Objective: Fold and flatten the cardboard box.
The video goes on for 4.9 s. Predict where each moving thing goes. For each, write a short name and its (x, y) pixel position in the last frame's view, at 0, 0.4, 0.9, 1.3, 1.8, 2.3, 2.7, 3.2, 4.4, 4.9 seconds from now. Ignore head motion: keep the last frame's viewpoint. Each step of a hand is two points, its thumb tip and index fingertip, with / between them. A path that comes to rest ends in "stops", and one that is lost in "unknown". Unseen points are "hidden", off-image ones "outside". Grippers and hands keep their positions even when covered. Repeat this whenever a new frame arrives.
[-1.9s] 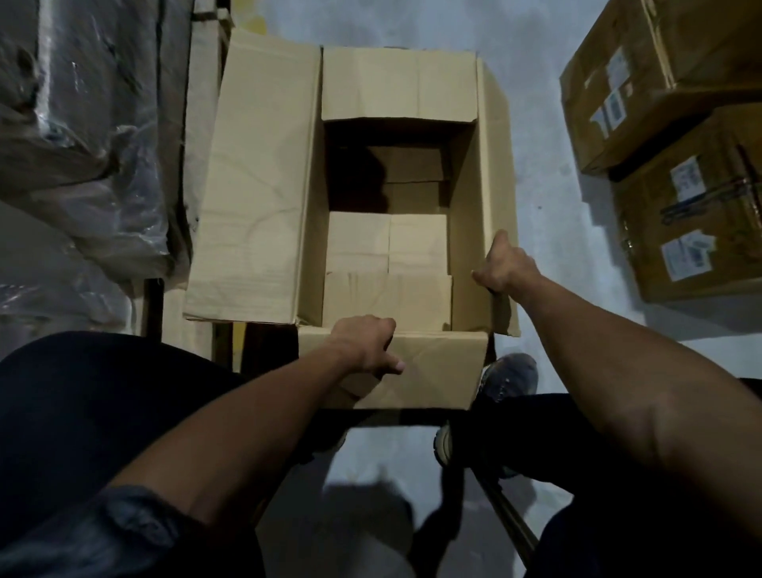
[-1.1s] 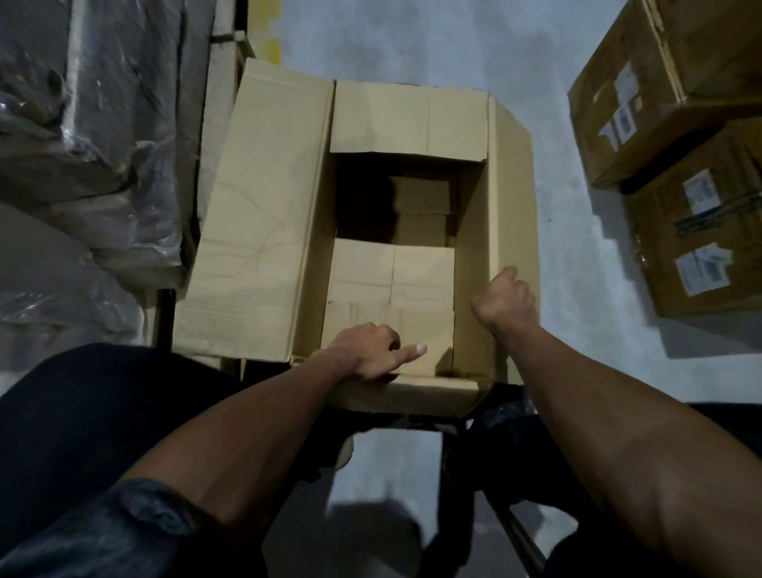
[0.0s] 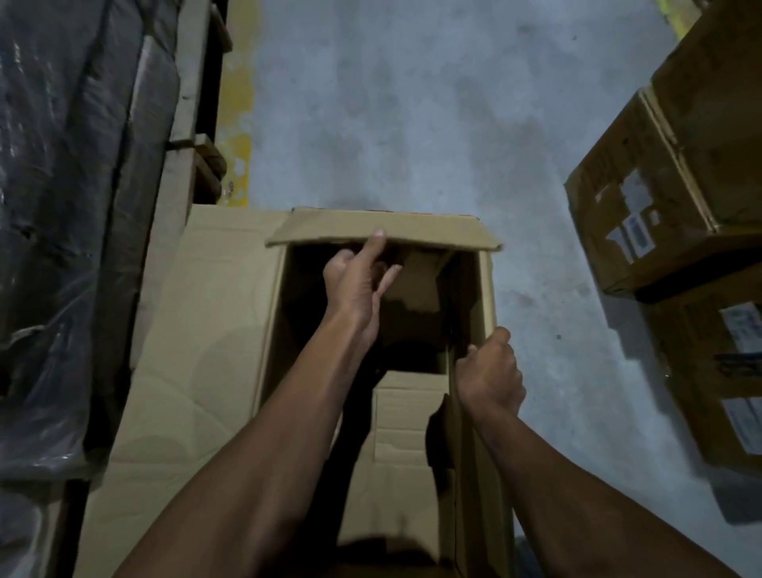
brown cardboard box with orange tape and a striped hazard label: (375, 405) (379, 371) (380, 374) (379, 384) (370, 403) (375, 403) (377, 424) (376, 491) (438, 413) (417, 418)
left hand: (383, 235)/(377, 245) (383, 234)/(390, 174) (373, 228)/(384, 209) (376, 245)/(374, 206) (272, 400)/(239, 350) (264, 447)/(252, 430) (248, 461)/(241, 445) (172, 529)/(166, 497) outside/(486, 506) outside/(465, 577)
right hand: (475, 351)/(495, 339) (472, 352)/(492, 338) (471, 353)/(495, 334) (473, 350)/(493, 337) (478, 422)/(502, 407) (479, 448)/(495, 432) (516, 456)/(516, 440) (615, 558)/(613, 532) (718, 529)/(728, 510) (695, 512)/(699, 497)

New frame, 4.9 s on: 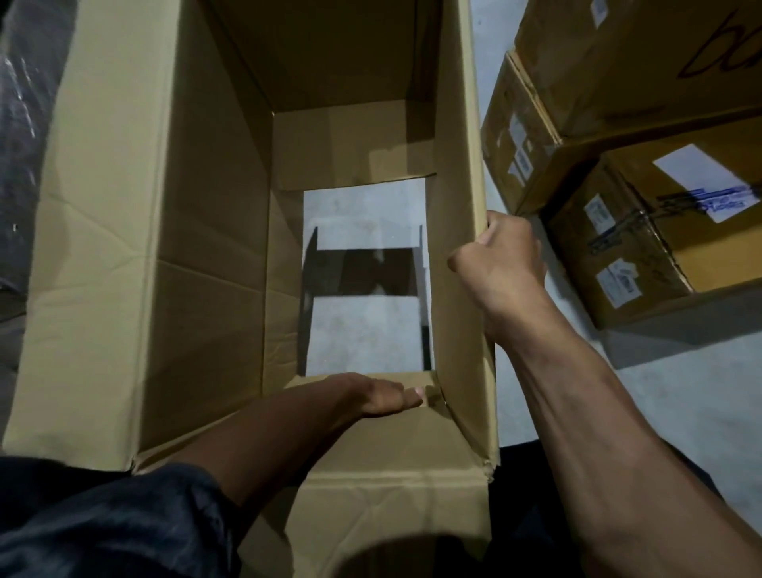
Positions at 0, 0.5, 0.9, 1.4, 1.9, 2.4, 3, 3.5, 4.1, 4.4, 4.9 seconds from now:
brown cardboard box with orange tape and a striped hazard label: (333, 256) (332, 241) (335, 253) (338, 255) (351, 251) (415, 286) (420, 244) (320, 270) outside outside hidden
left hand: (424, 386)/(401, 399) (388, 312)/(376, 297) (234, 221)/(162, 149) (208, 247)/(175, 236) (226, 270)/(206, 245) (307, 376)/(304, 334) (339, 396)/(316, 345) (298, 258)/(292, 276) outside outside unknown
right hand: (461, 243)/(458, 231) (459, 251)/(454, 236) (461, 265)/(459, 251) (461, 273)/(471, 245) (477, 256)/(484, 232) (465, 221)/(471, 216) (448, 217)/(453, 204) (350, 232)/(375, 205) (450, 112)/(575, 163) unknown

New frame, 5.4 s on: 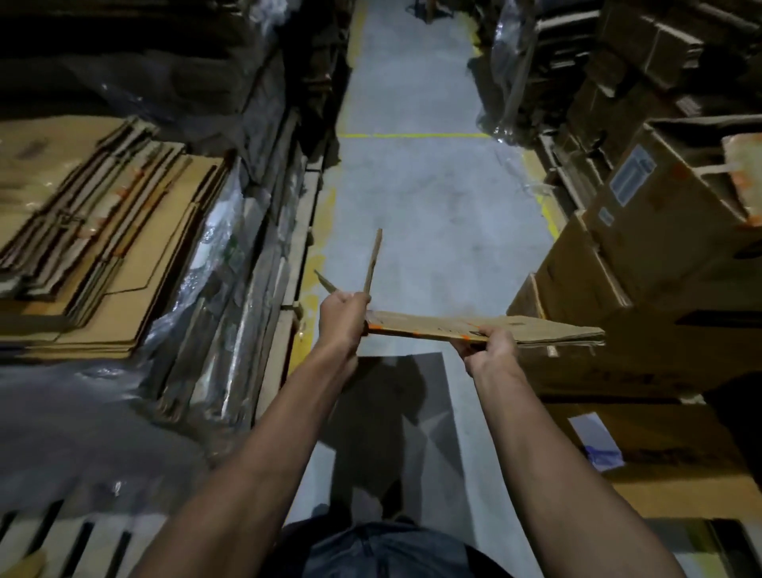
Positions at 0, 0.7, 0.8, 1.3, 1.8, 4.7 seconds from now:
brown cardboard box with orange tape and a striped hazard label: (441, 328) (415, 361) (412, 363) (412, 361) (398, 345) (47, 182)
left hand: (365, 302)/(370, 304) (317, 400)/(317, 408) (310, 424)/(305, 422) (314, 431)/(313, 447) (297, 364)/(282, 391) outside
right hand: (474, 331)/(479, 329) (445, 358)/(459, 352) (442, 364)/(456, 355) (453, 379)/(462, 370) (444, 384)/(453, 379) (184, 167)/(190, 177)

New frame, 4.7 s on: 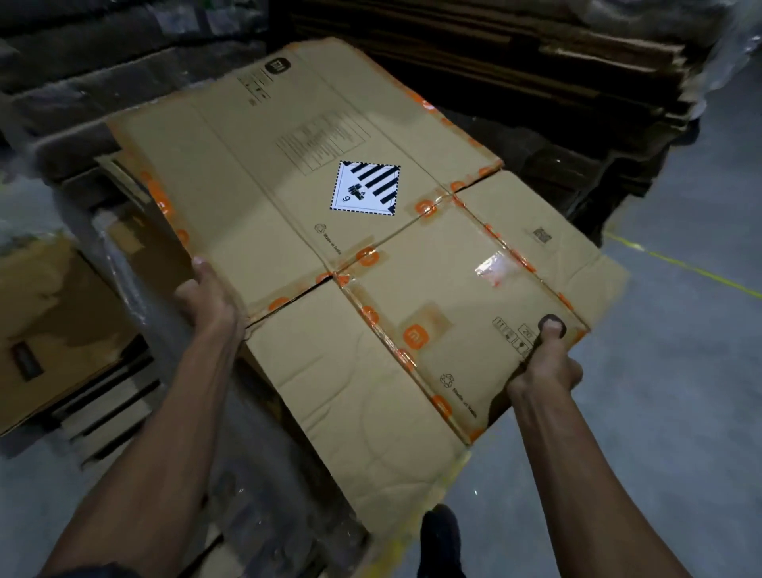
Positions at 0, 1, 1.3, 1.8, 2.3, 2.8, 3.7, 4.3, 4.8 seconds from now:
brown cardboard box with orange tape and a striped hazard label: (375, 238) (339, 211) (313, 192) (306, 184) (297, 184) (297, 184) hidden hidden hidden
left hand: (194, 261)/(207, 274) (296, 291)/(246, 295) (308, 263)/(261, 250) (338, 282)/(299, 254) (338, 283)/(302, 258) (431, 329)/(411, 305) unknown
right hand: (542, 325)/(536, 334) (419, 293)/(420, 257) (380, 256)/(379, 226) (364, 255)/(364, 220) (397, 267)/(402, 241) (515, 367)/(534, 353) unknown

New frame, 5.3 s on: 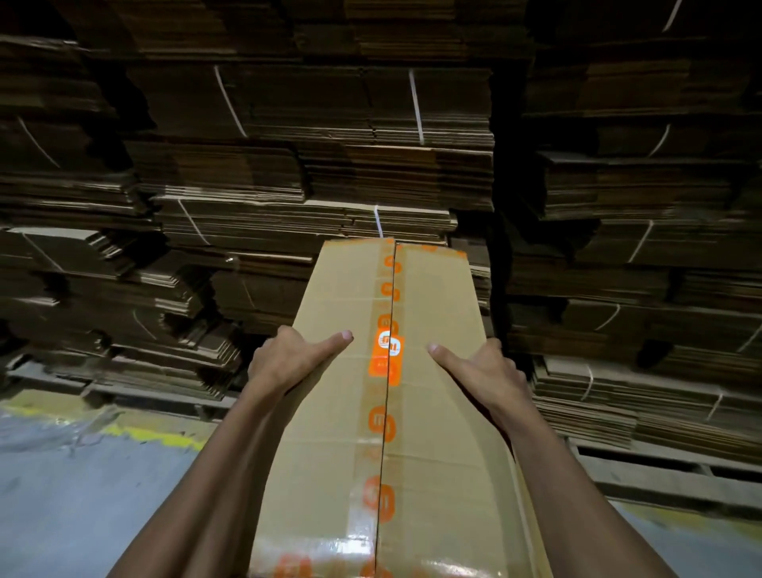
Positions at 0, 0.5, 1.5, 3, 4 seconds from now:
brown cardboard box with orange tape, barcode label and date sticker: (387, 405) (372, 421) outside outside outside
left hand: (349, 331)/(297, 345) (322, 372)/(219, 378) unknown
right hand: (431, 344)/(481, 350) (457, 356)/(488, 326) unknown

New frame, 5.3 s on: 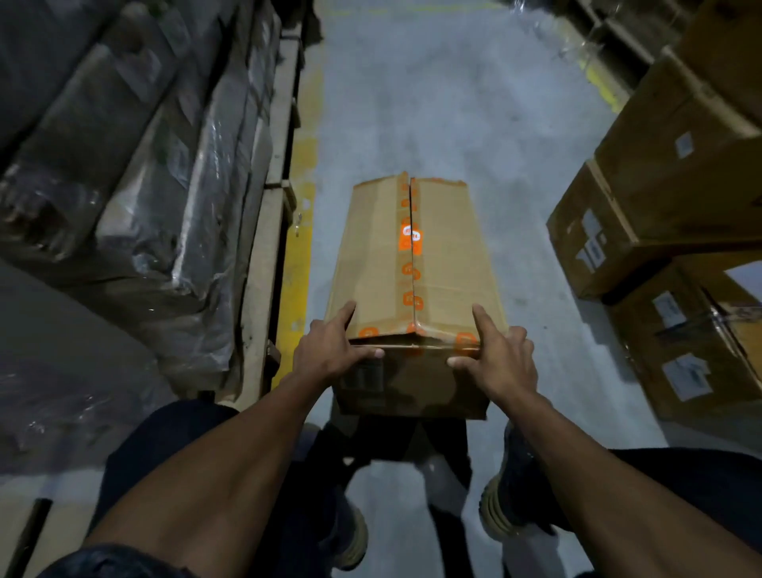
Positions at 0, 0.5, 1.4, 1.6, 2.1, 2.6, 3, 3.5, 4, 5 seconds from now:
brown cardboard box with orange tape, barcode label and date sticker: (412, 292) (428, 368) (439, 281) (432, 279) (438, 269) (438, 295) (448, 365) (448, 342) (439, 308) (423, 288)
left hand: (386, 351)/(350, 300) (390, 272)/(337, 271) (369, 401)/(353, 262) (363, 366)/(352, 251) (377, 309)/(356, 225) (389, 252)/(345, 190) (398, 211)/(344, 181) (394, 301)/(357, 301) (383, 292)/(349, 308) (380, 325)/(345, 336)
right hand: (448, 354)/(478, 303) (501, 264)/(523, 237) (515, 185)/(537, 158) (496, 248)/(526, 204) (494, 314)/(539, 250) (528, 246)/(570, 195) (550, 209)/(592, 169) (524, 308)/(538, 309) (506, 298)/(527, 308) (464, 331)/(497, 331)

